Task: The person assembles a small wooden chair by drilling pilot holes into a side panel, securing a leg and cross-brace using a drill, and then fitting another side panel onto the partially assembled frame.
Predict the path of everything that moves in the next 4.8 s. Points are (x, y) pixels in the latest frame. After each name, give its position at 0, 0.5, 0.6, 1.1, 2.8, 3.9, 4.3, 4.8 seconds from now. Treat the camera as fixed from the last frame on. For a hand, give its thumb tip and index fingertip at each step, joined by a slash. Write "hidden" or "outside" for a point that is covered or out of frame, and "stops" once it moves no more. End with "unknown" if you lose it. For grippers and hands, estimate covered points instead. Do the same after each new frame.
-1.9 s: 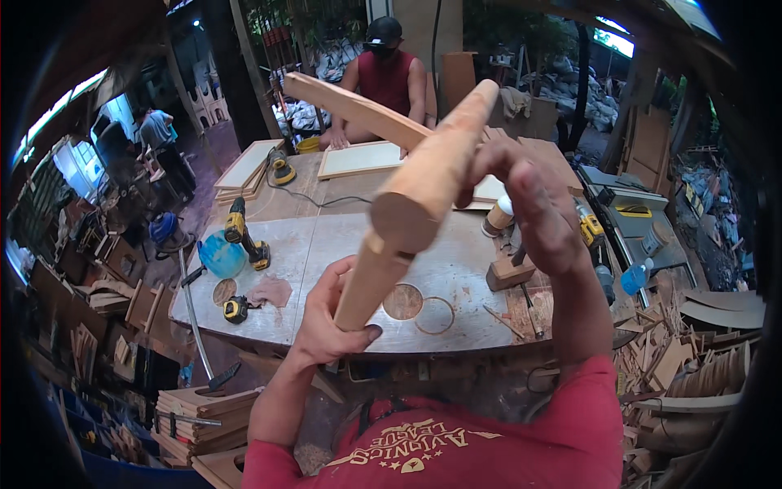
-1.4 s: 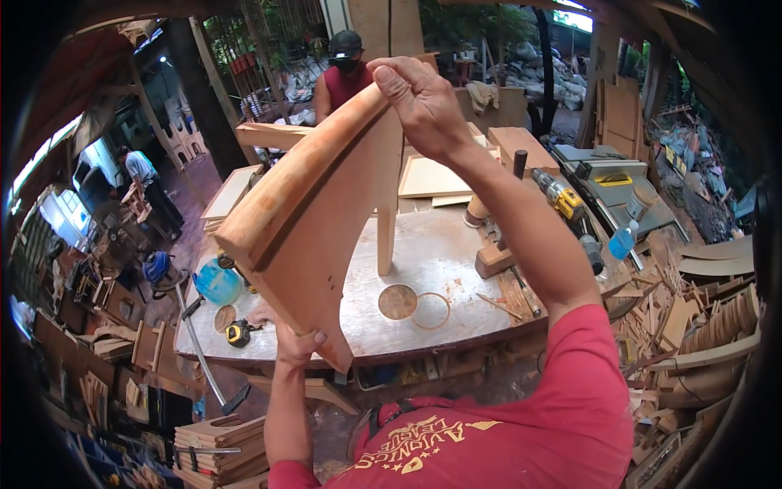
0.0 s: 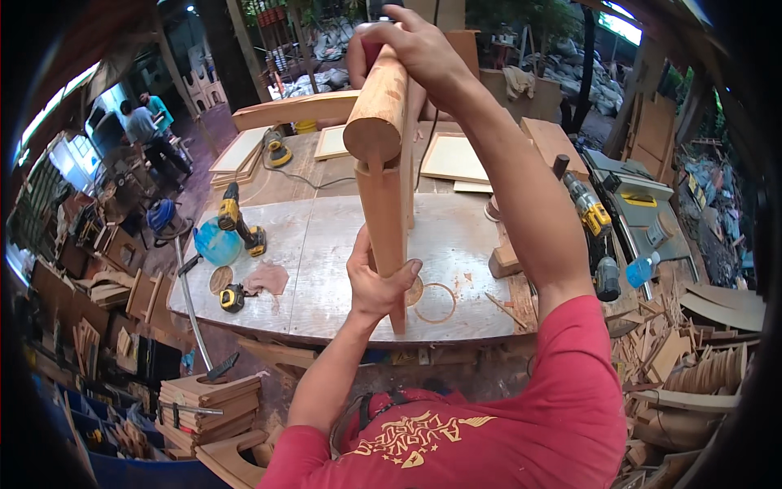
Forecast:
arched wooden side panel with attached cross-brace: (386, 189) (422, 198) (414, 200) (416, 198) (427, 148) (418, 170) (441, 173) (394, 175)
left hand: (418, 265)/(392, 220) (419, 316)/(397, 273) (422, 316)/(389, 267) (411, 328)/(395, 289) (403, 375)/(394, 386) (384, 376)/(381, 366) (373, 390)/(369, 390) (408, 305)/(357, 224)
right hand: (376, 34)/(377, 35) (390, 45)/(386, 63) (392, 49)/(383, 67) (389, 48)/(379, 53) (446, 56)/(426, 56) (415, 62)/(406, 74) (431, 76)/(427, 76) (377, 69)/(363, 72)

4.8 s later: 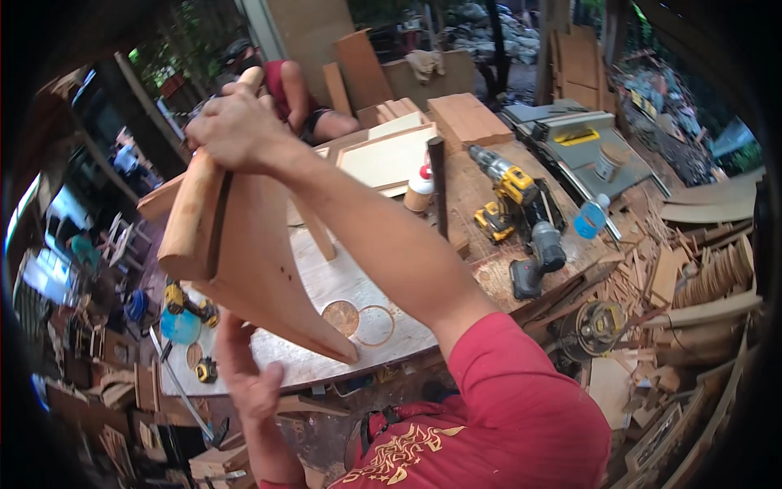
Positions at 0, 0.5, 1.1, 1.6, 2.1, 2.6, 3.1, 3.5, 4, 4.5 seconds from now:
arched wooden side panel with attached cross-brace: (254, 238) (276, 260) (272, 207) (257, 197) (265, 198) (287, 182) (272, 201) (207, 248) (152, 283) (141, 291)
left hand: (279, 364)/(227, 300) (351, 350)/(329, 329) (355, 331)/(307, 290) (361, 358)/(329, 320) (281, 327)/(278, 319) (191, 193)/(169, 167) (169, 264)/(147, 242) (150, 400)/(121, 386) outside/(150, 473) outside/(165, 478)
right hand: (200, 151)/(195, 156) (215, 128)/(206, 129) (254, 134)/(224, 123) (260, 129)/(233, 121) (265, 122)/(240, 115) (247, 128)/(224, 119) (416, 294)/(441, 255) (376, 262)/(376, 220) (254, 209)/(246, 194) (245, 227)/(243, 202)

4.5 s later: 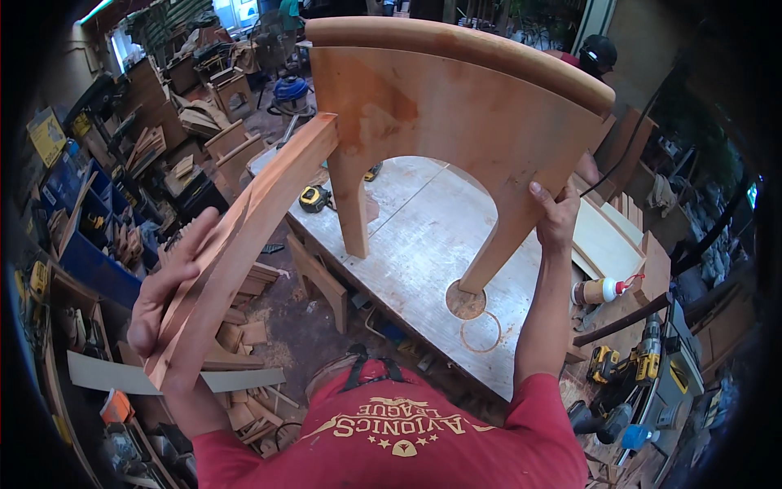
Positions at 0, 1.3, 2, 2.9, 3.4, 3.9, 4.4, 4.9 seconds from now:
arched wooden side panel with attached cross-brace: (446, 116) (430, 89) (335, 80) (297, 121) (308, 105) (320, 89) (332, 73) (333, 76)
arched wooden side panel with rounded rail: (318, 278) (318, 278) (318, 278) (318, 278) (313, 273) (302, 283) (334, 336) (373, 477)
left hand: (134, 331)/(202, 278) (303, 114)/(271, 76) (321, 52)/(306, 40) (304, 46)/(305, 32) unknown
right hand: (535, 182)/(542, 159) (372, 460)/(391, 423) (551, 319)/(566, 278) (425, 319)/(432, 308) (336, 306)/(346, 293) (313, 303)/(318, 295) (362, 379)/(373, 369) outside

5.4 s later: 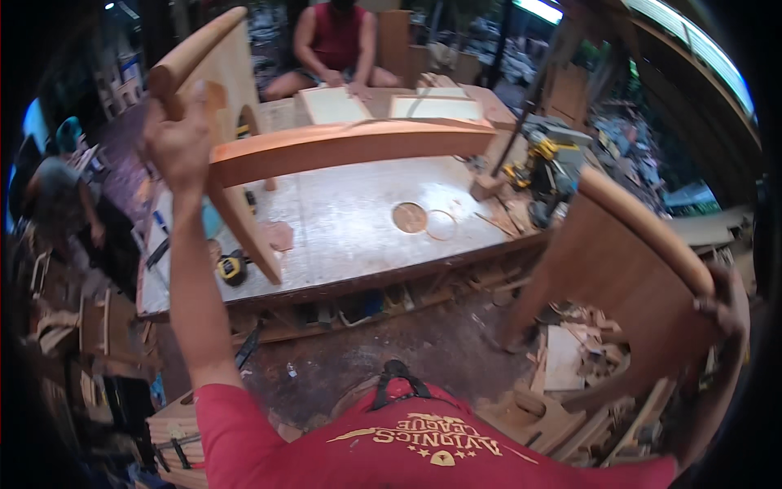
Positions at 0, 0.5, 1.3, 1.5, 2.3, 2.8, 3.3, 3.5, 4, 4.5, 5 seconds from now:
arched wooden side panel with attached cross-brace: (222, 110) (212, 108) (222, 93) (232, 88) (226, 90) (210, 98) (235, 87) (246, 78) (308, 60) (338, 43) (346, 42)
arched wooden side panel with rounded rail: (623, 281) (611, 152) (485, 88) (478, 89) (493, 91) (466, 84) (484, 79) (484, 77) (485, 82) (491, 89) (494, 91)
left hand: (195, 84)/(167, 79) (180, 90)/(154, 90) (174, 93)/(143, 90) (174, 92)/(140, 87) (168, 105)/(139, 107) (181, 137)/(173, 144) (200, 131)/(188, 136) (202, 128)/(180, 135) (425, 138)/(406, 87) (495, 156)/(465, 133) (493, 158)/(468, 135)
right hand: (693, 311)/(699, 282) (666, 172)/(666, 152) (495, 52)/(503, 42) (487, 48)/(495, 42) (510, 73)/(523, 52) (473, 133)/(472, 130) (495, 138)/(481, 125) (495, 148)/(484, 122) (485, 169)/(476, 143) (474, 166)/(477, 145) (468, 166)/(482, 143)

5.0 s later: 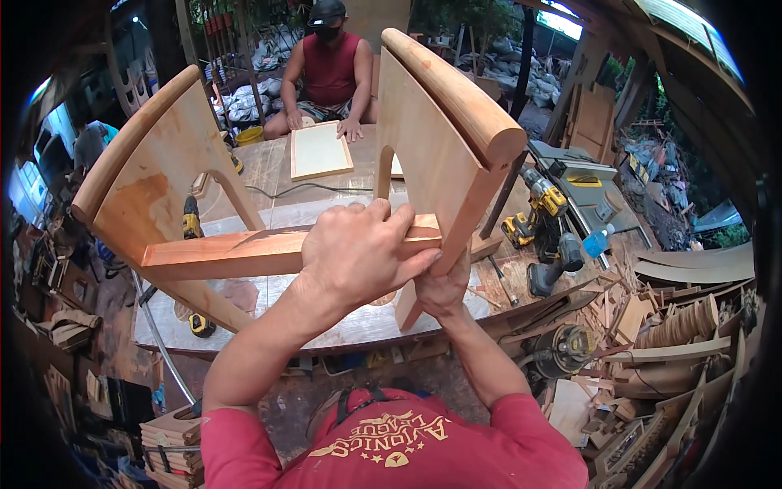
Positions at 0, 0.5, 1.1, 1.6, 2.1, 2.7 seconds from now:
arched wooden side panel with attached cross-brace: (165, 171) (180, 160) (166, 177) (158, 182) (150, 182) (192, 156)
arched wooden side panel with rounded rail: (437, 153) (440, 167) (447, 158) (459, 148) (449, 156) (433, 180)
left hand: (427, 256)/(394, 225) (424, 255)/(401, 219) (422, 254)/(423, 226) (449, 269)/(411, 221) (435, 253)/(412, 220) (398, 253)/(357, 208)
right hand: (407, 257)/(429, 225) (417, 257)/(437, 224) (418, 256)/(445, 222) (425, 260)/(437, 245) (420, 262)/(431, 241) (421, 259)/(412, 241)

